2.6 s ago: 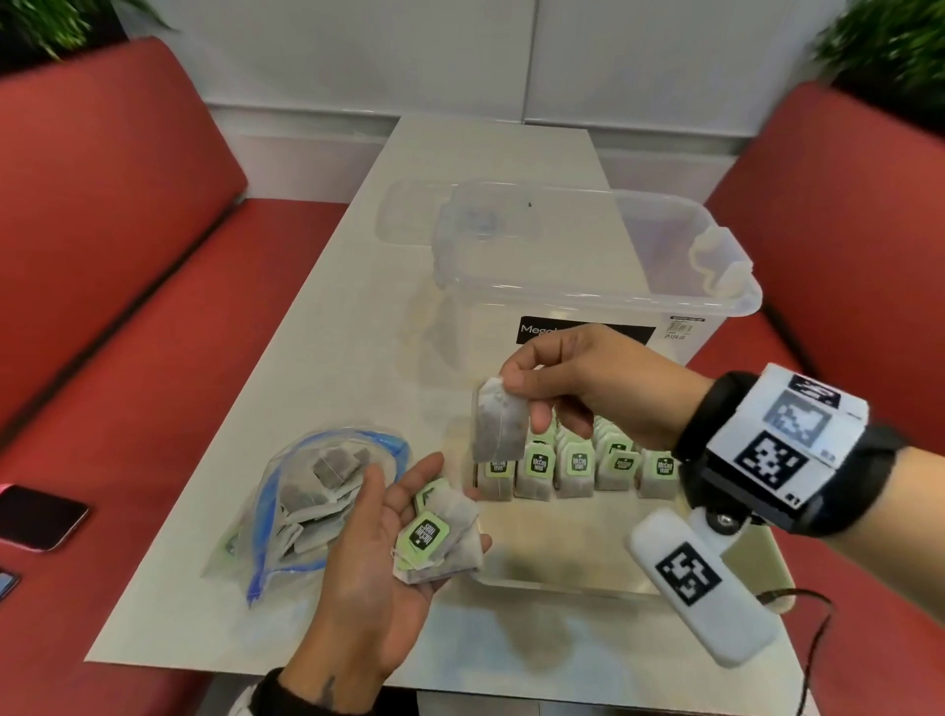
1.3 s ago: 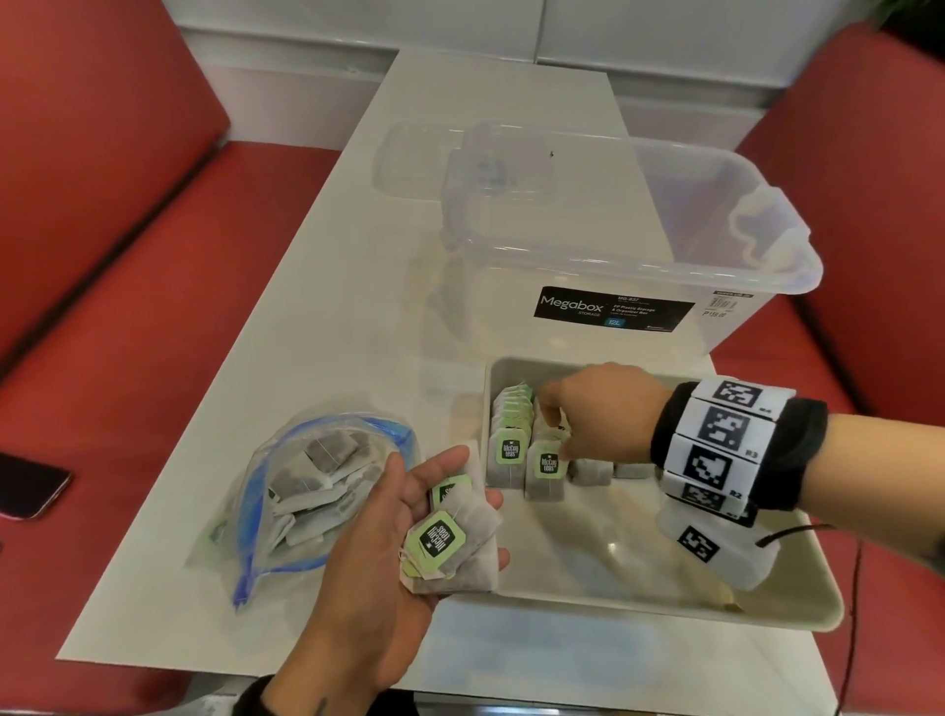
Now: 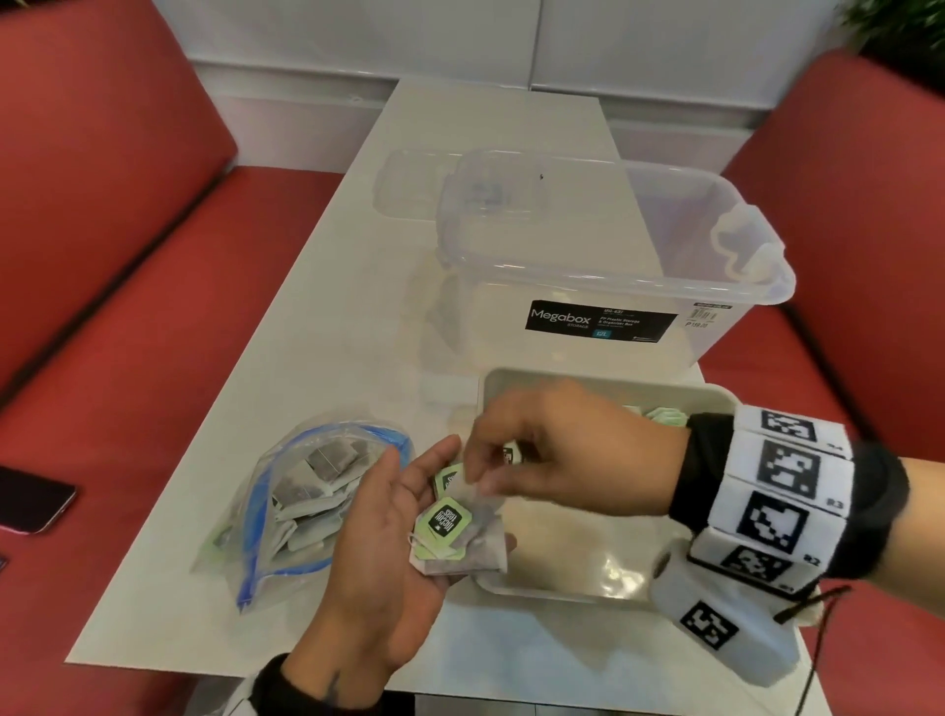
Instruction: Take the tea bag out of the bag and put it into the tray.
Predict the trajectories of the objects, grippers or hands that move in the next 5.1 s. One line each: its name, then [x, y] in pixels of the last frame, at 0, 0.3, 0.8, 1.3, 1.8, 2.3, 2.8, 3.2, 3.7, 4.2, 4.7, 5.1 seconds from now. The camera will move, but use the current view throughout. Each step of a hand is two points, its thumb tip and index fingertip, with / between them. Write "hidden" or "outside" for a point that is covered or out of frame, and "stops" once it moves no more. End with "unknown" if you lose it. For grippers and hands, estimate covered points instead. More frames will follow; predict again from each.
bunch of green-tagged tea bags: [458, 528] [473, 544] [503, 537] [477, 497] [502, 521] [498, 501] [518, 515] [517, 501] [531, 511] [563, 539] [550, 528] [561, 517]
tea bag with green tag: hidden hidden [503, 483] [516, 435] [535, 402] [560, 407] [603, 441] [620, 455] [646, 516] [639, 501] [675, 491] [672, 475]
tea bag with green tag: hidden hidden hidden [462, 439] [502, 437] [515, 456] [540, 476] [534, 461] [548, 466] [574, 463] [579, 467] [592, 447]
left hand: [394, 447]/[468, 440] [413, 432]/[498, 438] [508, 571]/[516, 442] [476, 504]/[456, 399] [520, 512]/[509, 426] [489, 440]/[510, 445] [521, 452]/[539, 477] [507, 437]/[532, 469] [534, 445]/[550, 480] [614, 497]/[619, 470] [592, 466]/[580, 479] [598, 468]/[558, 489]
right hand: [469, 488]/[461, 476] [468, 556]/[426, 513] [505, 460]/[446, 429] [533, 436]/[502, 447] [562, 388]/[526, 391] [569, 375]/[525, 376] [556, 408]/[531, 405] [559, 396]/[537, 393] [560, 481]/[508, 411] [564, 451]/[549, 387] [594, 437]/[561, 401] [610, 426]/[600, 388]

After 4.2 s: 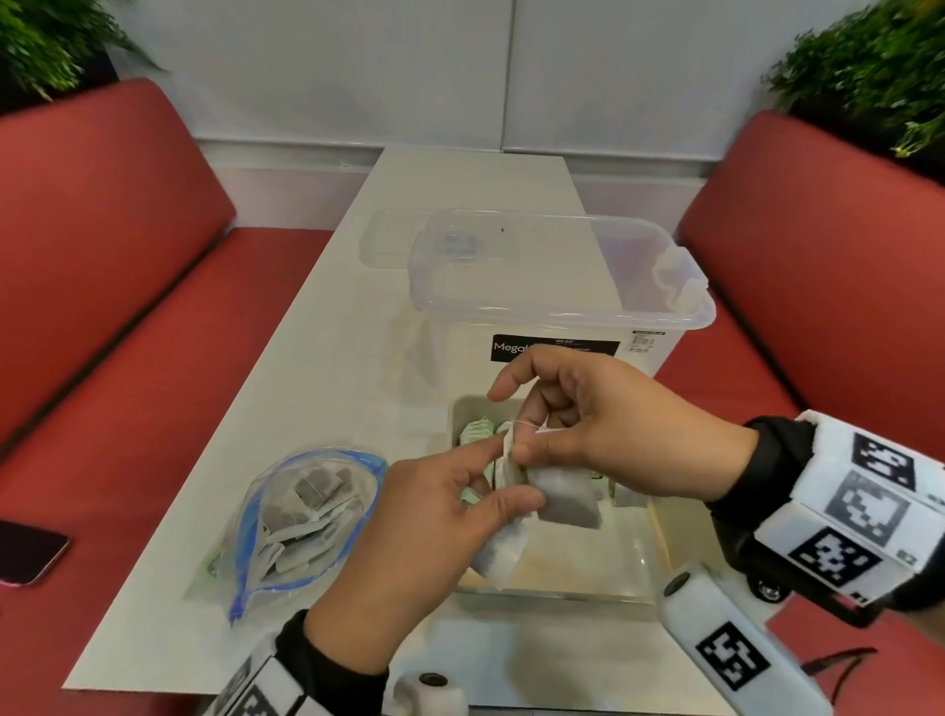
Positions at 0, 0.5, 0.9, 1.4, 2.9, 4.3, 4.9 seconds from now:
bunch of green-tagged tea bags: [502, 524] [500, 523] [507, 512] [500, 499] [514, 483] [431, 480] [468, 534]
tea bag with green tag: [563, 489] [599, 483] [596, 470] [575, 466] [545, 440] [541, 401] [566, 456]
tea bag with green tag: [509, 461] [522, 469] [532, 451] [514, 435] [514, 409] [434, 394] [469, 445]
left hand: [542, 486]/[546, 464] [530, 466]/[526, 481] [534, 467]/[507, 490] [516, 446]/[506, 472] [515, 416]/[521, 452] [420, 400]/[442, 420] [462, 457]/[484, 452]
right hand: [502, 452]/[487, 399] [533, 443]/[504, 413] [546, 433]/[535, 401] [545, 420]/[537, 397] [517, 437]/[517, 406] [528, 404]/[533, 416] [565, 449]/[564, 434]

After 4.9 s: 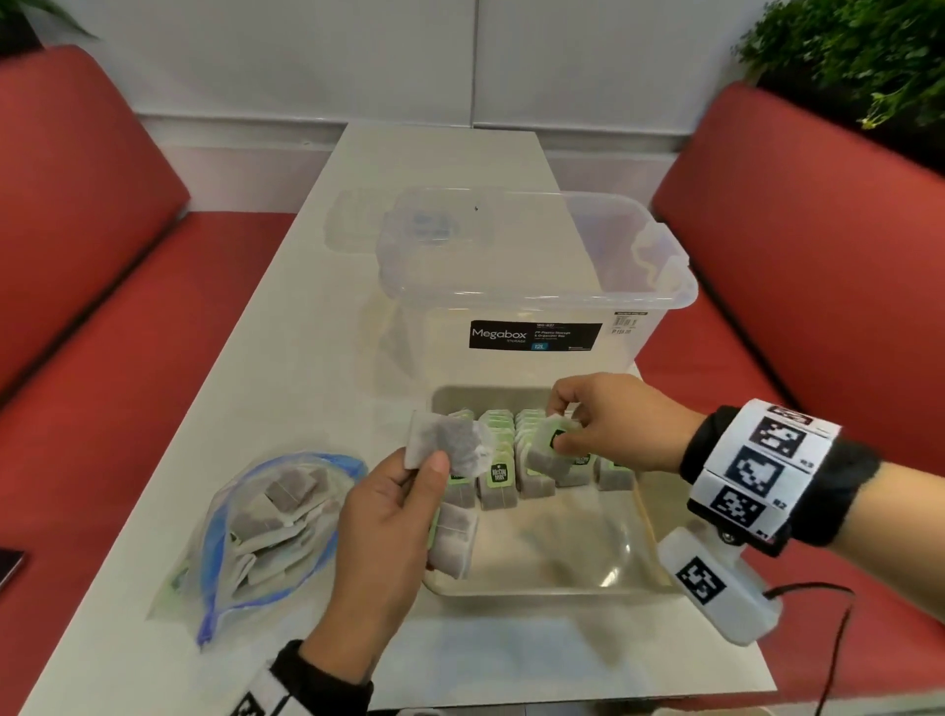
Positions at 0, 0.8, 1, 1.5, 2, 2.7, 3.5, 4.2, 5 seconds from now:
bunch of green-tagged tea bags: [452, 539] [472, 553] [472, 553] [471, 550] [469, 547] [477, 541] [544, 554] [516, 541] [516, 535]
tea bag with green tag: [551, 446] [542, 482] [539, 482] stops
tea bag with green tag: [449, 443] [471, 465] [469, 465] [467, 465] [469, 461] [537, 422] [563, 453] [577, 476] [576, 476]
left hand: [442, 457]/[466, 449] [464, 482]/[485, 475] [461, 482]/[477, 474] [462, 482]/[481, 472] [466, 474]/[478, 465] [480, 451]/[505, 452] [586, 481]/[608, 471] [537, 476]/[551, 462] [534, 465]/[541, 455]
right hand: [550, 439]/[548, 423] [542, 475]/[534, 466] [538, 473]/[535, 457] [565, 502]/[534, 508] [556, 513]/[536, 501] [527, 401]/[538, 398] [543, 438]/[550, 431] [584, 454]/[578, 454] [581, 457]/[586, 445]

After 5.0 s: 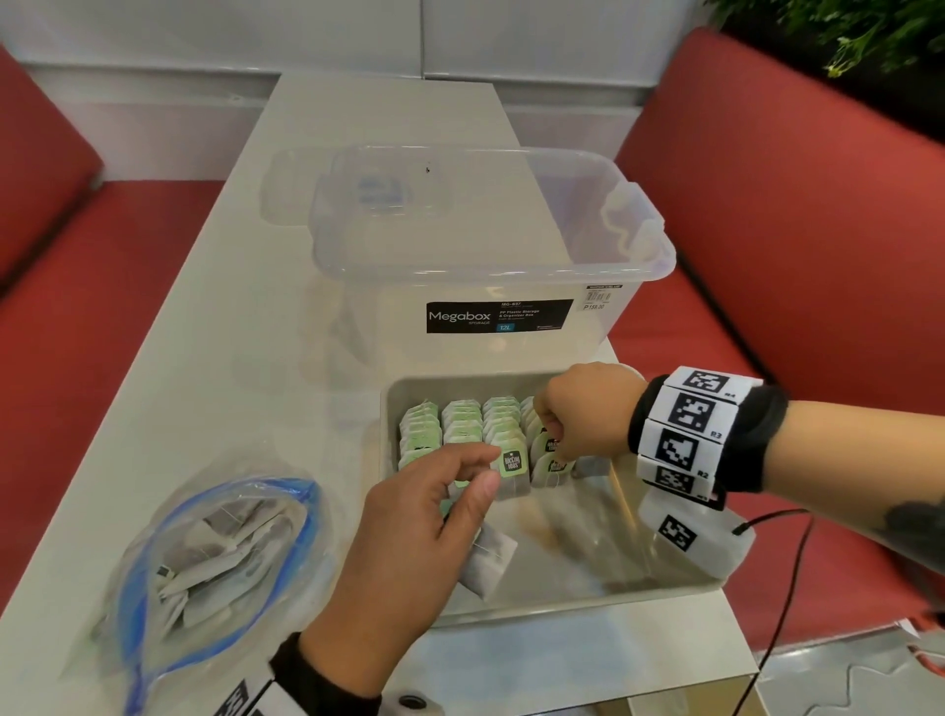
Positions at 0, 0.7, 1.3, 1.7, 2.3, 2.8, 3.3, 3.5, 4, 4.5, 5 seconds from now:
bunch of green-tagged tea bags: [486, 559] [472, 514] [525, 412] [574, 443] [586, 446] [620, 466] [604, 463] [600, 464] stops
left hand: [504, 476]/[512, 462] [463, 429]/[462, 404] [498, 389]/[503, 391] [530, 371]/[542, 353] [592, 446]/[583, 451] [509, 527]/[517, 502] [481, 533]/[495, 509] [483, 533]/[497, 510] [205, 568]/[245, 566] [118, 656]/[156, 534] [94, 688]/[156, 549]
right hand: [556, 448]/[559, 434] [532, 435]/[550, 426] [536, 432]/[548, 412] [552, 400]/[575, 397] [577, 420]/[589, 417] [621, 452]/[615, 446] [609, 437]/[605, 437] [606, 445]/[606, 442] [493, 440]/[516, 419] [215, 589]/[214, 556] [286, 593]/[285, 538]

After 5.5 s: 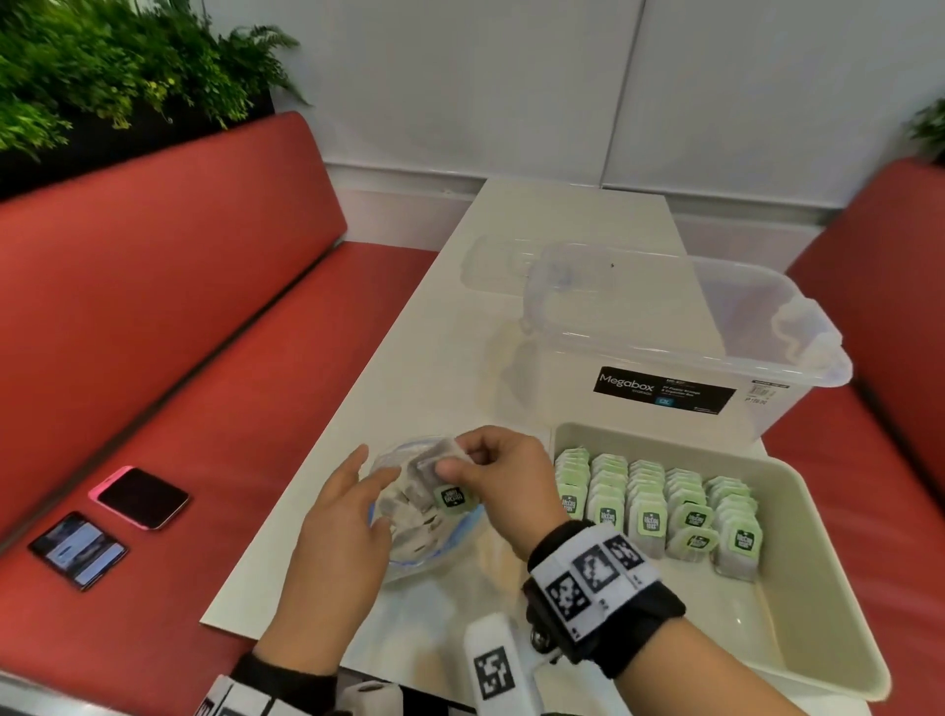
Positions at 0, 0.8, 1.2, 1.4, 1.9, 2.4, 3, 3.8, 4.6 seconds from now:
tea bag with green tag: [447, 484] [476, 447] [576, 445] [581, 467] [611, 473] [569, 524] stops
tea bag with green tag: [428, 465] [437, 433] [510, 491] [588, 539] [568, 533] [508, 549] [521, 518] [599, 478] [598, 506]
left hand: [372, 517]/[398, 464] [443, 444]/[429, 410] [487, 488]/[509, 468] [563, 529]/[602, 510] [548, 526]/[579, 496] [496, 556]/[516, 499] [518, 507]/[521, 472] [542, 437]/[560, 425] [560, 502]/[561, 456]
right hand: [432, 469]/[444, 459] [474, 453]/[500, 462] [577, 428]/[566, 413] [584, 445]/[563, 442] [613, 451]/[603, 450] [578, 508]/[578, 511] [575, 500]/[562, 496] [587, 458]/[572, 458] [585, 496]/[585, 479]

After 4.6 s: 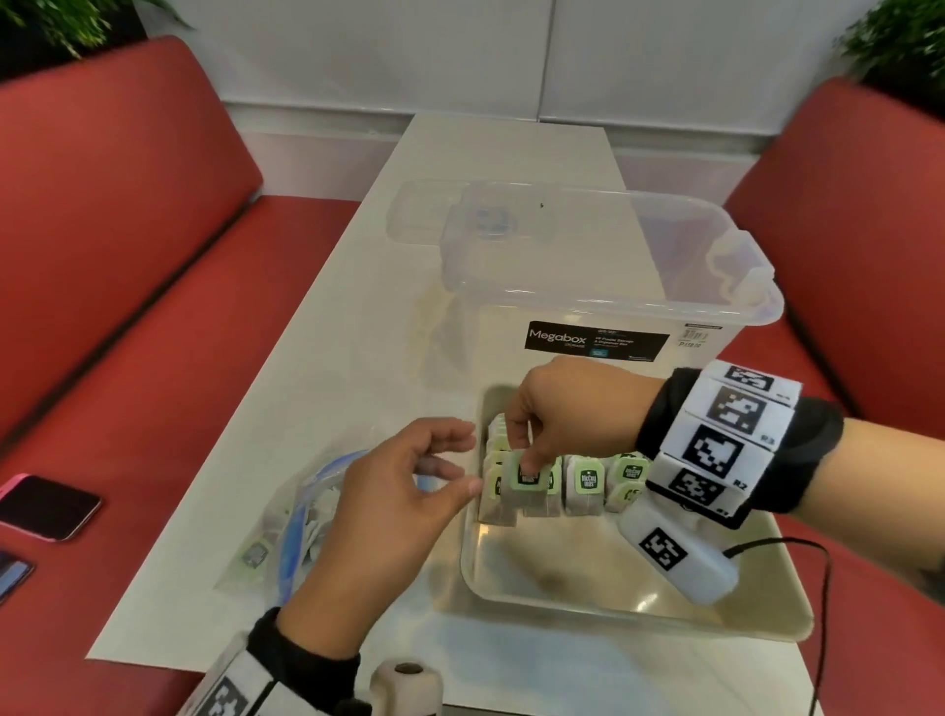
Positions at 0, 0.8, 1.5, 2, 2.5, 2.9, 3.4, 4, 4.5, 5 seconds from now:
small cluster of green-tagged tea bags: hidden hidden hidden hidden hidden hidden hidden hidden [336, 487] [323, 467]
left hand: [480, 482]/[477, 433] [514, 605]/[511, 583] [495, 600]/[497, 536] [277, 556]/[309, 485] [227, 578]/[296, 493] [220, 607]/[309, 513] [249, 562]/[329, 492] [220, 558]/[298, 464] [295, 535]/[324, 462] [292, 491]/[293, 439]
right hand: [511, 469]/[511, 450] [531, 527]/[500, 538] [524, 530]/[490, 523] [520, 525]/[508, 518] [301, 582]/[289, 546] [336, 602]/[359, 549] [363, 534]/[329, 503] [317, 605]/[310, 610] [359, 479]/[357, 478] [346, 464]/[339, 466]

